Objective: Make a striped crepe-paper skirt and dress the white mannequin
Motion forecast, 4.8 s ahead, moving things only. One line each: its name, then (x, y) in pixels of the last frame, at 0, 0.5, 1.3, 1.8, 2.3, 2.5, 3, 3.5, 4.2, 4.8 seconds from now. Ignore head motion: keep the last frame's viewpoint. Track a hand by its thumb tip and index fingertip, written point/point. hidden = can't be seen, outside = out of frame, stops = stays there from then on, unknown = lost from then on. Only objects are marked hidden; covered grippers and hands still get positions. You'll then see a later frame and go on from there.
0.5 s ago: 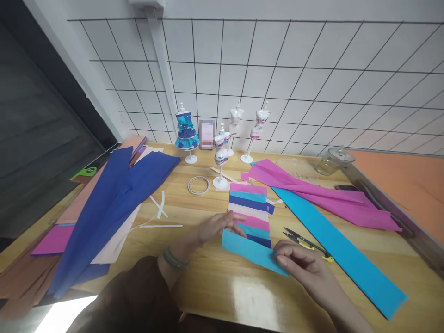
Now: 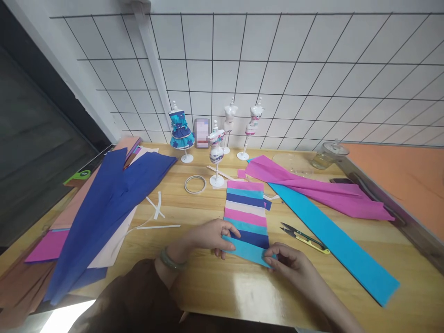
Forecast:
striped crepe-paper sheet: (246, 213) (246, 213) (246, 213) (246, 215) (250, 218) (257, 232) (236, 256) (208, 251) (217, 238) (235, 227)
short turquoise paper strip: (247, 251) (248, 249) (248, 246) (281, 187) (276, 180) (256, 191) (242, 201) stops
yellow and black thread snips: (305, 239) (305, 239) (305, 239) (305, 239) (305, 239) (305, 239) (305, 239) (289, 225) (239, 194) (258, 195)
left hand: (238, 250)/(240, 239) (231, 246)/(231, 234) (230, 239)/(226, 237) (233, 187)/(233, 182) (235, 187)/(232, 190) (233, 210)/(238, 208) (215, 211)/(212, 203) (201, 200)/(200, 188) (228, 199)/(234, 185) (213, 219)/(219, 203)
right hand: (265, 257)/(265, 262) (266, 251)/(267, 243) (270, 250)/(266, 250) (290, 188)/(289, 190) (286, 188)/(284, 189) (272, 193)/(269, 196) (284, 210)/(281, 209) (279, 220)/(288, 226) (234, 205)/(228, 194) (248, 205)/(250, 209)

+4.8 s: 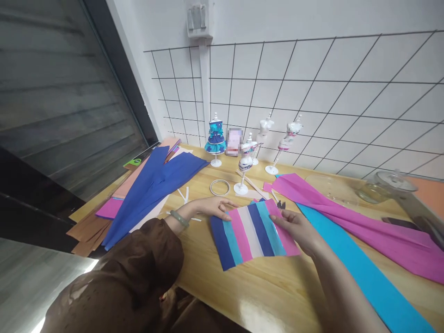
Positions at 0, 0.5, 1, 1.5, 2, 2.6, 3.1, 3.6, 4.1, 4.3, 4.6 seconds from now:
striped crepe-paper sheet: (253, 233) (251, 232) (251, 233) (254, 234) (251, 234) (237, 241) (238, 237) (235, 239) (226, 211) (222, 205) (223, 205)
left hand: (233, 220)/(240, 209) (229, 221)/(237, 210) (230, 218)/(238, 208) (233, 216)/(240, 206) (232, 216)/(237, 206) (222, 220)/(230, 211) (218, 223)/(226, 212) (214, 238)/(219, 229) (217, 228)/(219, 222) (218, 215)/(216, 214) (215, 209)/(210, 214)
right hand: (270, 216)/(271, 221) (270, 218)/(266, 220) (271, 224)/(268, 221) (274, 226)/(270, 222) (274, 228)/(269, 229) (266, 240)/(269, 244) unknown

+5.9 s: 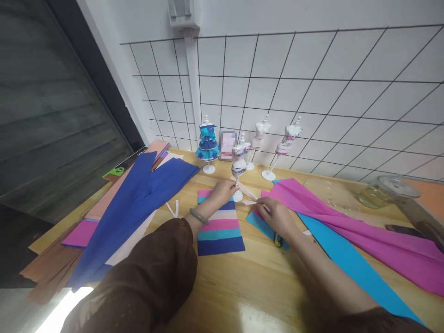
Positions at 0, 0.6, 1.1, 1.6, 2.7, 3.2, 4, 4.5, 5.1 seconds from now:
short pale pink paper strip: (248, 194) (277, 211) (222, 272) (223, 261) stops
left hand: (239, 188)/(237, 192) (238, 193)/(237, 185) (216, 274)/(224, 262) (208, 264)/(217, 255) (201, 263)/(208, 229) (203, 262)/(206, 227) stops
right hand: (258, 205)/(257, 208) (276, 215)/(274, 209) (240, 283)/(225, 270) (234, 260)/(233, 246) (244, 253)/(251, 236) (242, 251)/(252, 233) (241, 248)/(252, 232) stops

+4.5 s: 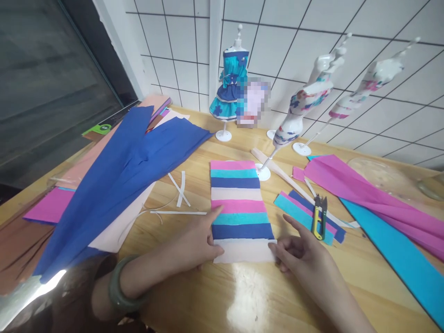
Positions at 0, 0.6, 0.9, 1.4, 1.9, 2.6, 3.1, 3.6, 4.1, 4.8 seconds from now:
striped crepe-paper sheet: (238, 200) (238, 200) (238, 200) (238, 200) (239, 205) (250, 213) (247, 245) stops
short pale pink paper strip: (244, 251) (245, 251) (245, 251) (252, 261) (291, 288) (295, 290) stops
roll of white tape: hidden hidden hidden hidden hidden hidden (233, 168) (233, 168) (240, 168) (257, 169)
left hand: (219, 251)/(220, 207) (221, 253)/(221, 206) (220, 252)/(221, 206) (223, 261)/(226, 212) (228, 236)/(230, 223) (234, 211)/(233, 206) (217, 209)/(214, 198) (156, 179)/(161, 171) unknown
right hand: (272, 240)/(282, 217) (271, 240)/(282, 216) (271, 239)/(281, 217) (281, 250)/(279, 230) (328, 269)/(339, 280) (376, 280)/(350, 261) (379, 270)/(356, 256) (349, 265)/(334, 254) (340, 269)/(322, 254) (347, 277)/(323, 253)

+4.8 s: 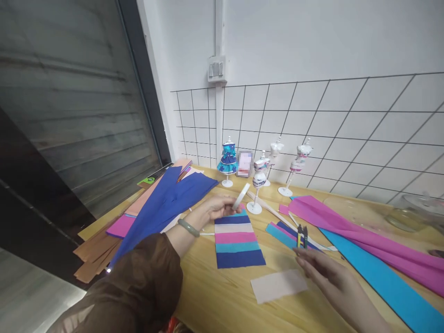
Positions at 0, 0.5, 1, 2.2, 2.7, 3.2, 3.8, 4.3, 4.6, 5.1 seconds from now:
roll of white tape: (241, 197) (292, 213) (290, 212) (273, 210) (267, 213) (276, 214) (276, 226) (276, 215) (275, 215) (274, 225)
left hand: (239, 201)/(240, 205) (275, 205)/(273, 212) (288, 225)/(298, 225) (267, 194)/(277, 204) (270, 201)/(269, 207) (276, 204)/(276, 213) (282, 223)/(283, 234) (279, 218)/(282, 226) (278, 224)/(281, 227) (293, 228)/(284, 230)
right hand: (300, 261)/(292, 254) (298, 197)/(295, 211) (293, 203)/(292, 208) (272, 220)/(265, 220) (267, 226)/(261, 215) (281, 213)/(274, 216) (286, 214)/(286, 218) (284, 221)/(277, 217) (285, 220)/(278, 218) (301, 209)/(295, 212)

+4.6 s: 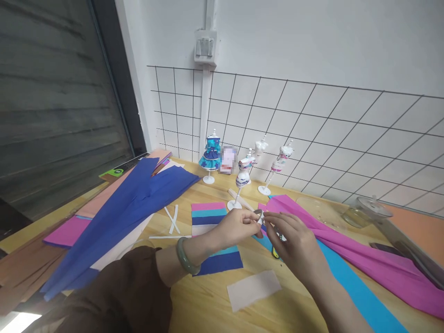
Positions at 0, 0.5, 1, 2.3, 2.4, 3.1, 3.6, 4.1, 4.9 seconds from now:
yellow and black thread snips: (275, 251) (275, 251) (275, 251) (275, 251) (275, 251) (275, 251) (275, 251) (277, 241) (299, 230)
roll of white tape: (259, 220) (258, 232) (269, 236) (265, 254) (263, 253) (265, 270) (255, 269) (252, 255) (248, 246)
left hand: (261, 229)/(264, 233) (277, 236)/(267, 236) (276, 250)/(267, 254) (282, 256)/(277, 248) (281, 254)/(278, 249) (279, 248)/(273, 257) (276, 242)/(270, 252) (270, 226)/(262, 232) (264, 219)/(258, 225)
right hand: (269, 226)/(262, 223) (285, 215)/(278, 217) (301, 211)/(292, 212) (302, 216)/(295, 216) (304, 213)/(298, 214) (299, 209)/(293, 213) (298, 207)/(288, 206) (268, 233)/(276, 235) (296, 233)/(298, 232)

